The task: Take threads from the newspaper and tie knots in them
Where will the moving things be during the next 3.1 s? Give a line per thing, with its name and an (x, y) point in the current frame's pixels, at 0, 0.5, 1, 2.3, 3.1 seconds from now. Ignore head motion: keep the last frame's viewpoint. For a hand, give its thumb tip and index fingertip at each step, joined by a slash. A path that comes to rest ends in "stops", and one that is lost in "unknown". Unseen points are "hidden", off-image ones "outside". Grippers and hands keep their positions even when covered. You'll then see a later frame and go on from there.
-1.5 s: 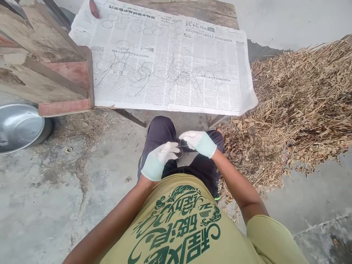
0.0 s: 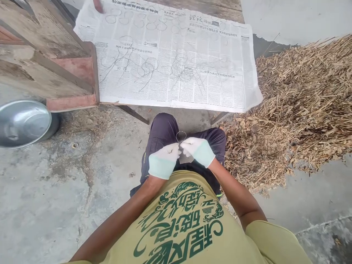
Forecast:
thin looped thread: (181, 139) (184, 137) (184, 134) (179, 132) (191, 126)
left hand: (177, 147)/(180, 146) (181, 144)/(182, 142) (179, 141)/(181, 138) (179, 136)/(181, 137) (171, 133)/(178, 133)
right hand: (182, 144)/(181, 147) (184, 143)/(186, 152) (184, 140)/(186, 148) (184, 140)/(184, 148) (197, 131)/(198, 141)

